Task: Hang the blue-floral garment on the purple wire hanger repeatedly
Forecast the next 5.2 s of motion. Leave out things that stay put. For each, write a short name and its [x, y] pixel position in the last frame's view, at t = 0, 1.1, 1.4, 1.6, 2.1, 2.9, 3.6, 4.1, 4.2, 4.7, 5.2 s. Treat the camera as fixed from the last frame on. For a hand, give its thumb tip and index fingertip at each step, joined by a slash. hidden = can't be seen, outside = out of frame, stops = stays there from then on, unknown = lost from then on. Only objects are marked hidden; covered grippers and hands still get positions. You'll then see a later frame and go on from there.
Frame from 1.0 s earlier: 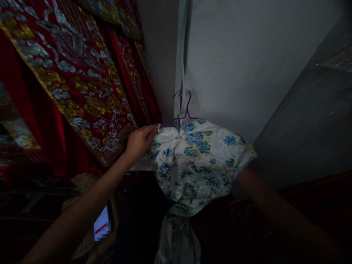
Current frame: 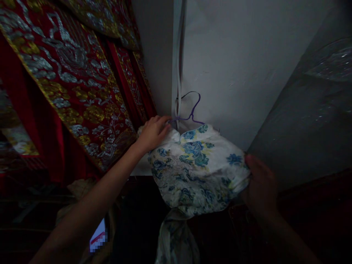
blue-floral white dress: [193, 176] [152, 220] [175, 183] [176, 181] [168, 194] [164, 191] [173, 190] [172, 183] [173, 180] [179, 183] [177, 191]
purple wire hanger: [190, 122] [132, 180] [162, 123] [174, 122] [174, 130] stops
left hand: [169, 125]/[171, 121] [165, 152]/[170, 153] [139, 163]/[154, 166] [141, 173]/[152, 172] [154, 201]/[155, 197] [145, 207]/[146, 203] [174, 204]/[175, 211] [172, 202]/[172, 210] [175, 201]/[175, 205] [174, 136]/[173, 137] [132, 174]/[134, 178]

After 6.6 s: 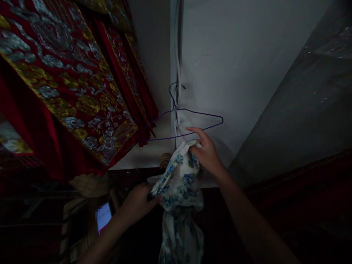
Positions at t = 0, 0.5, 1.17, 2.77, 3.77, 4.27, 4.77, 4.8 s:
blue-floral white dress: [180, 192] [176, 186] [176, 183] [184, 166] [146, 218] [180, 168] [173, 179] [172, 180]
purple wire hanger: [175, 119] [175, 119] [175, 119] [175, 110] [151, 146] [202, 109] [186, 118] [186, 118]
left hand: [161, 198]/[157, 196] [143, 174]/[142, 170] [142, 163]/[139, 164] [143, 117]/[142, 117] [170, 125]/[187, 127] [151, 154]/[166, 162] unknown
right hand: [187, 147]/[185, 133] [197, 149]/[196, 151] [195, 144]/[198, 147] unknown

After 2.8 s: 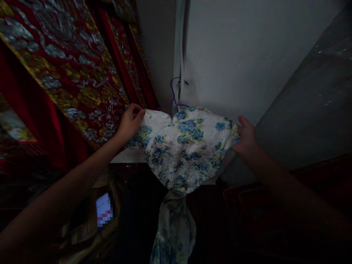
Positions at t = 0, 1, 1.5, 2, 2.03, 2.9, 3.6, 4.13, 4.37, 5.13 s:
blue-floral white dress: [181, 161] [142, 206] [178, 164] [170, 174] [169, 174] [171, 174] [174, 171] [178, 167] [180, 164] [169, 177]
purple wire hanger: [176, 106] [148, 139] [202, 106] [185, 114] stops
left hand: [144, 111]/[143, 112] [170, 120]/[186, 123] [150, 149]/[165, 157] unknown

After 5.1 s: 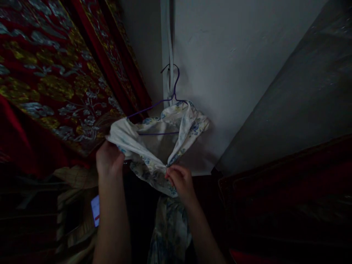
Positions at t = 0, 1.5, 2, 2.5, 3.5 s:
blue-floral white dress: [162, 175] [181, 188] [173, 218] [182, 182] [176, 179]
left hand: [111, 136]/[113, 131] [186, 207]/[199, 201] [162, 168]/[178, 185] [153, 175]/[152, 179] [142, 135]/[146, 136]

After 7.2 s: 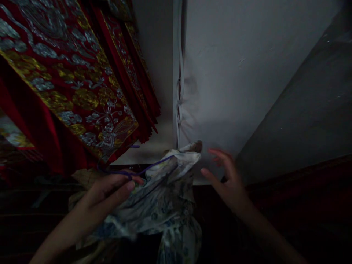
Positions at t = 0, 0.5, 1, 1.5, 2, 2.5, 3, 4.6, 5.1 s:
blue-floral white dress: [162, 202] [175, 189] [182, 164] [187, 162] [182, 175] [171, 171] [175, 171] [173, 175] [184, 181]
purple wire hanger: [137, 176] [145, 148] [161, 116] [180, 111] [179, 116] stops
left hand: [136, 184]/[139, 183] [139, 144]/[134, 130] [147, 163]/[145, 163] [165, 138]/[167, 139] [163, 159]/[166, 156] [166, 177]/[168, 168] [178, 183]/[177, 174] [133, 149]/[136, 150] [166, 177]/[167, 175]
right hand: [205, 169]/[205, 154] [212, 148]/[205, 147] [226, 106]/[227, 101] [250, 110]/[254, 108] [241, 134]/[244, 128] [181, 171]/[178, 180] [176, 179]/[179, 192] [177, 172]/[176, 184] [191, 182]/[194, 195]

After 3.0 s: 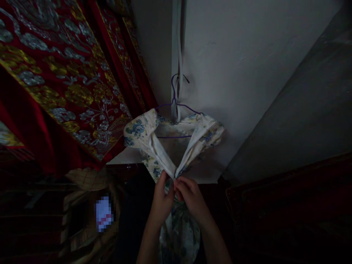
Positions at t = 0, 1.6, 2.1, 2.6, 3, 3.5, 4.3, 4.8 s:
blue-floral white dress: [173, 170] [170, 174] [182, 180] [180, 212] [179, 209] [175, 185] [181, 181] [178, 183]
left hand: [176, 182]/[175, 173] [130, 148]/[133, 149] [164, 176]/[165, 174] [187, 190]/[190, 193] [161, 170]/[175, 160] [156, 185]/[152, 190] [149, 174]/[148, 170] [136, 153]/[141, 146]
right hand: [174, 178]/[177, 191] [175, 171]/[174, 184] [189, 181]/[192, 194] [197, 171]/[184, 176] [175, 189]/[171, 182] [187, 139]/[183, 123] [205, 136]/[202, 138] [209, 133]/[207, 136]

